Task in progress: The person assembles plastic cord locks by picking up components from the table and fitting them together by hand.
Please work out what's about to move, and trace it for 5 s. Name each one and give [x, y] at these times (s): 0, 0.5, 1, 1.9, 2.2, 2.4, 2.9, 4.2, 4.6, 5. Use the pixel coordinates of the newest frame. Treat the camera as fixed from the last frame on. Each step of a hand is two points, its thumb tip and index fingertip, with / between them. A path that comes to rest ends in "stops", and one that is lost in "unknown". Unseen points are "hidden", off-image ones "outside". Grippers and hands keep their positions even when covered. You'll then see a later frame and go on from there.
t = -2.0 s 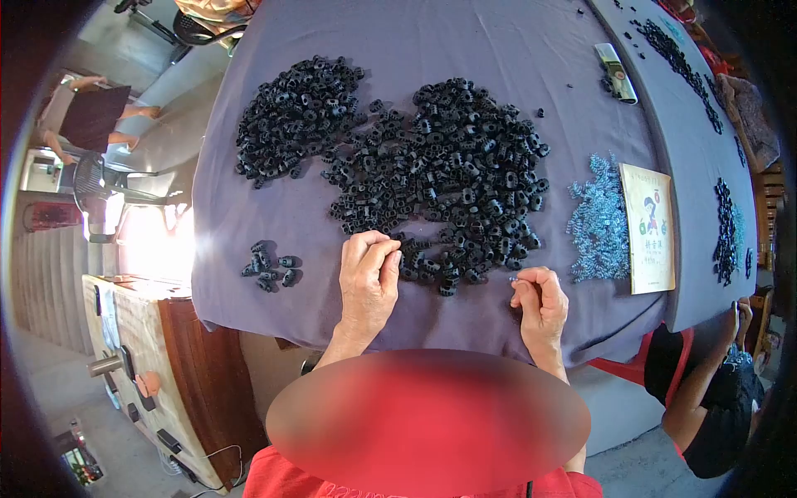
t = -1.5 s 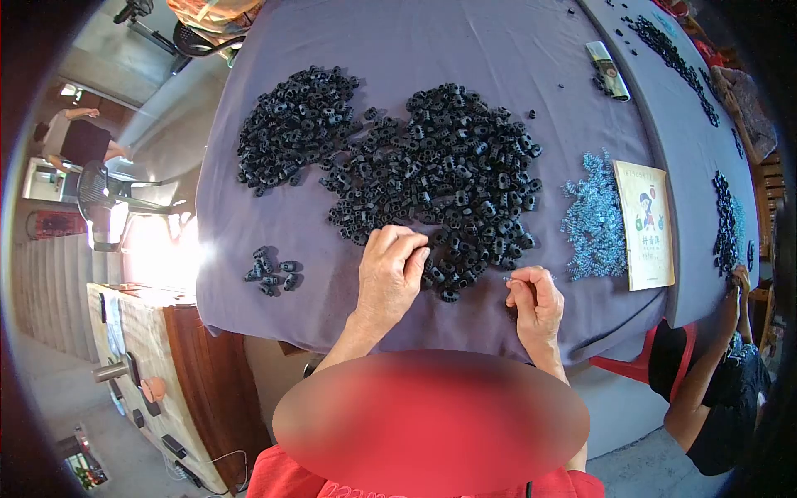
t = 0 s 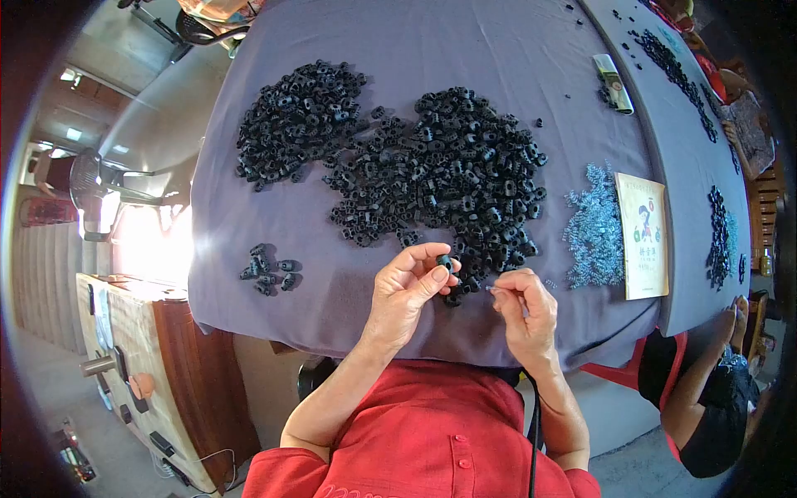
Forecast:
black cord lock plunger: [445, 263] [460, 285] [452, 302] [406, 274] [391, 265] [422, 267] [475, 284] [472, 287] [472, 296] [458, 293]
black cord lock housing: hidden hidden hidden hidden [424, 240] [459, 267] [490, 295] [479, 296] [476, 302] [462, 299]
small metal spring: [489, 288] [471, 292] hidden hidden hidden hidden hidden hidden hidden hidden
left hand: [442, 272]/[446, 248] [448, 288]/[453, 271] [440, 302]/[444, 288] unknown
right hand: [498, 292]/[501, 285] [472, 296]/[478, 290] [456, 313]/[461, 312] [417, 240]/[422, 238] [426, 243]/[433, 234] [457, 275]/[461, 263] [490, 303]/[488, 285] [481, 303]/[488, 299] [479, 309]/[488, 309] [467, 308]/[469, 303]

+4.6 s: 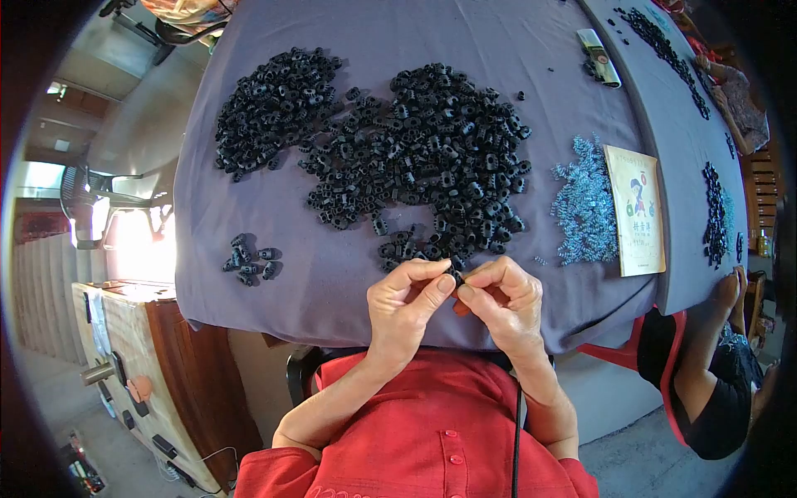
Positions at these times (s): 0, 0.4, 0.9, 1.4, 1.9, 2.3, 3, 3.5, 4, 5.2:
black cord lock plunger: [452, 274] [438, 271] [436, 271] [432, 275] [431, 280] [440, 293] [430, 281] [405, 270] hidden [288, 264]
black cord lock housing: [458, 280] [443, 278] [440, 276] [437, 281] [435, 290] [441, 304] [430, 289] [403, 279] hidden [282, 267]
left hand: [447, 281]/[446, 263] [427, 273]/[430, 255] [422, 274]/[423, 258] [431, 281]/[427, 263] [428, 281]/[421, 250] [428, 288]/[442, 254] [415, 276]/[427, 264] [383, 267]/[401, 256] [291, 268]/[283, 258] [416, 210]/[412, 194]
right hand: [462, 288]/[471, 287] [448, 287]/[450, 282] [444, 285]/[449, 281] [441, 284]/[446, 281] [427, 304]/[427, 265] [426, 322]/[433, 280] [499, 292]/[509, 272] [537, 267]/[540, 262] [526, 250]/[527, 243] [523, 253]/[526, 246]

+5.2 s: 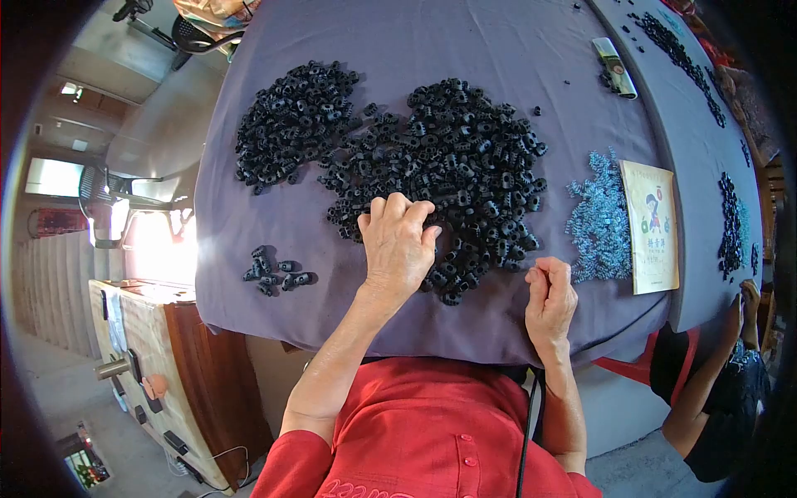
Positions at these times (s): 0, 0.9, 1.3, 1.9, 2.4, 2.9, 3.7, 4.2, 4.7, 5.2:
small metal spring: hidden [504, 287] [464, 301] hidden hidden hidden hidden hidden hidden hidden
black cord lock plunger: hidden [440, 282] [454, 300] [438, 311] [390, 286] [391, 286] [449, 290] [446, 304] [427, 302] [434, 324]
black cord lock housing: hidden hidden hidden hidden hidden hidden [459, 297] [452, 308] [433, 312] [435, 334]
left hand: [432, 228]/[429, 212] [431, 287]/[443, 269] [450, 306]/[458, 292] [432, 312]/[443, 298] [382, 288]/[391, 275] [382, 287]/[390, 272] [441, 295]/[446, 277] [443, 310]/[446, 291] [428, 309]/[424, 277] [423, 318]/[444, 290]
right hand: [537, 271]/[539, 264] [512, 289]/[511, 282] [475, 305]/[473, 298] [444, 321]/[450, 312] [433, 251]/[434, 243] [437, 256]/[433, 248] [464, 306]/[465, 294] [458, 314]/[466, 304] [437, 327]/[429, 289] [423, 352]/[428, 312]

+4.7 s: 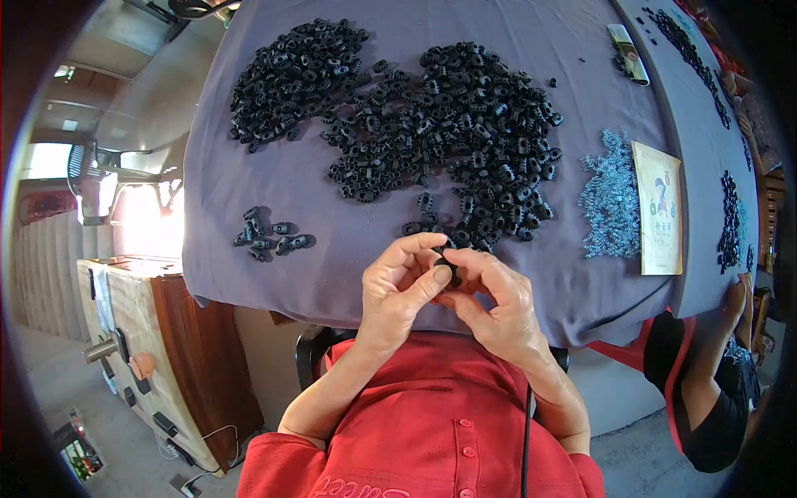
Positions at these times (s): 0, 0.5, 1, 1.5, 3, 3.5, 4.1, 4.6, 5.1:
black cord lock plunger: [445, 265] [451, 289] [466, 281] [415, 255] [301, 232] stops
black cord lock housing: [451, 276] [453, 300] [466, 291] [411, 257] [296, 233] stops
small metal spring: hidden hidden hidden hidden [554, 209] [556, 212] [470, 253] hidden hidden
black cord lock plunger: hidden hidden hidden hidden hidden hidden [459, 257] [452, 279] [384, 243]
left hand: [444, 274]/[439, 239] [440, 283]/[459, 254] [457, 280]/[464, 254] [409, 254]/[410, 242] [402, 218]/[395, 208] [433, 209]/[435, 197] [455, 268]/[461, 250] [446, 282]/[452, 269] [379, 251]/[381, 234]
right hand: [451, 294]/[447, 250] [436, 322]/[444, 276] [448, 315]/[460, 271] [588, 222]/[593, 218] [561, 215]/[564, 207] [564, 219]/[565, 212] [488, 262]/[482, 252] [462, 285]/[469, 277] [426, 190]/[432, 184]

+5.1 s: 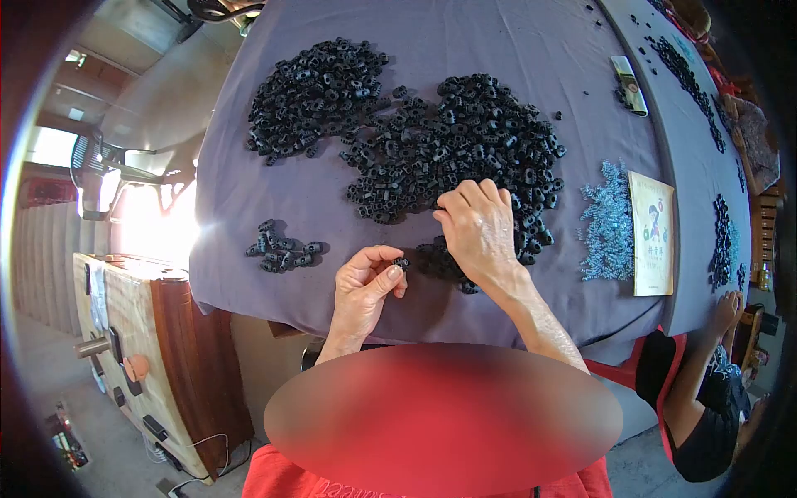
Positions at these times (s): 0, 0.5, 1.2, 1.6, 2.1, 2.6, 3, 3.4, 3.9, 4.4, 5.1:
black cord lock plunger: [401, 263] [406, 264] [405, 260] [402, 259] [479, 271] [498, 286] [495, 290] [495, 286] [493, 289] [489, 294] [489, 322]
black cord lock housing: hidden hidden hidden hidden [497, 269] [520, 291] [505, 293] [499, 293] [498, 294] [492, 299] [489, 332]
left hand: [396, 270]/[398, 254] [400, 268]/[403, 252] [398, 264]/[403, 251] [390, 258]/[400, 247] [468, 268]/[480, 258] [488, 284]/[496, 274] [491, 285]/[497, 276] [489, 280]/[496, 270] [487, 287]/[493, 274] [487, 298]/[490, 278] [480, 320]/[494, 290]
right hand: [441, 214]/[447, 210] [452, 224]/[451, 221] [415, 206]/[416, 202] [432, 213]/[429, 206] [502, 276]/[496, 255] [520, 293]/[520, 281] [509, 298]/[514, 293] [503, 300]/[510, 296] [501, 299]/[512, 287] [493, 308]/[502, 288] [471, 349]/[489, 311]

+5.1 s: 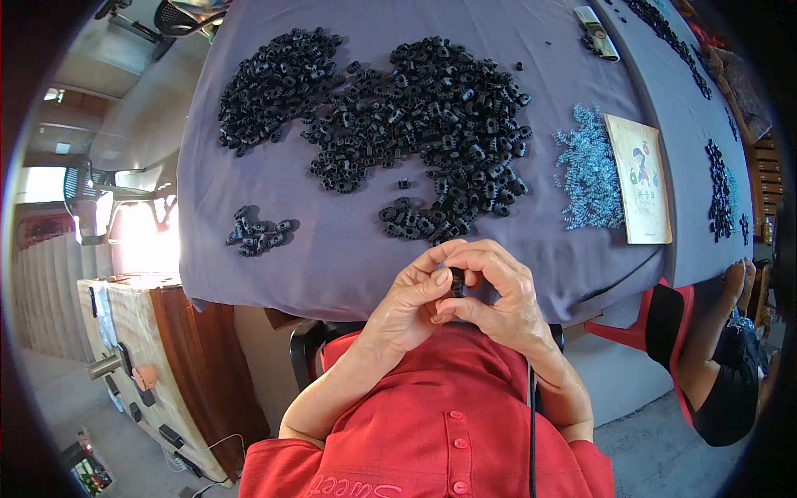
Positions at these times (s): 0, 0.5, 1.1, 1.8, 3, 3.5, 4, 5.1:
black cord lock plunger: [456, 275] [469, 262] hidden hidden hidden hidden hidden hidden
black cord lock housing: [457, 286] [469, 272] hidden hidden hidden hidden hidden hidden
small metal spring: hidden hidden hidden hidden [524, 208] [508, 218] hidden hidden
black cord lock plunger: hidden hidden hidden hidden hidden [437, 228] [441, 247] [361, 217]
left hand: [445, 273]/[461, 243] [461, 253]/[467, 233] [329, 242]/[322, 229] [294, 223]/[287, 212] [444, 212]/[443, 196] [446, 241]/[441, 222] [450, 256]/[444, 241] [367, 222]/[367, 207]
right hand: [440, 307]/[452, 262] [453, 287]/[467, 249] [555, 182]/[558, 177] [533, 208]/[536, 203] [532, 210]/[537, 204] [514, 225]/[516, 215] [468, 251]/[459, 236] [385, 174]/[383, 166]

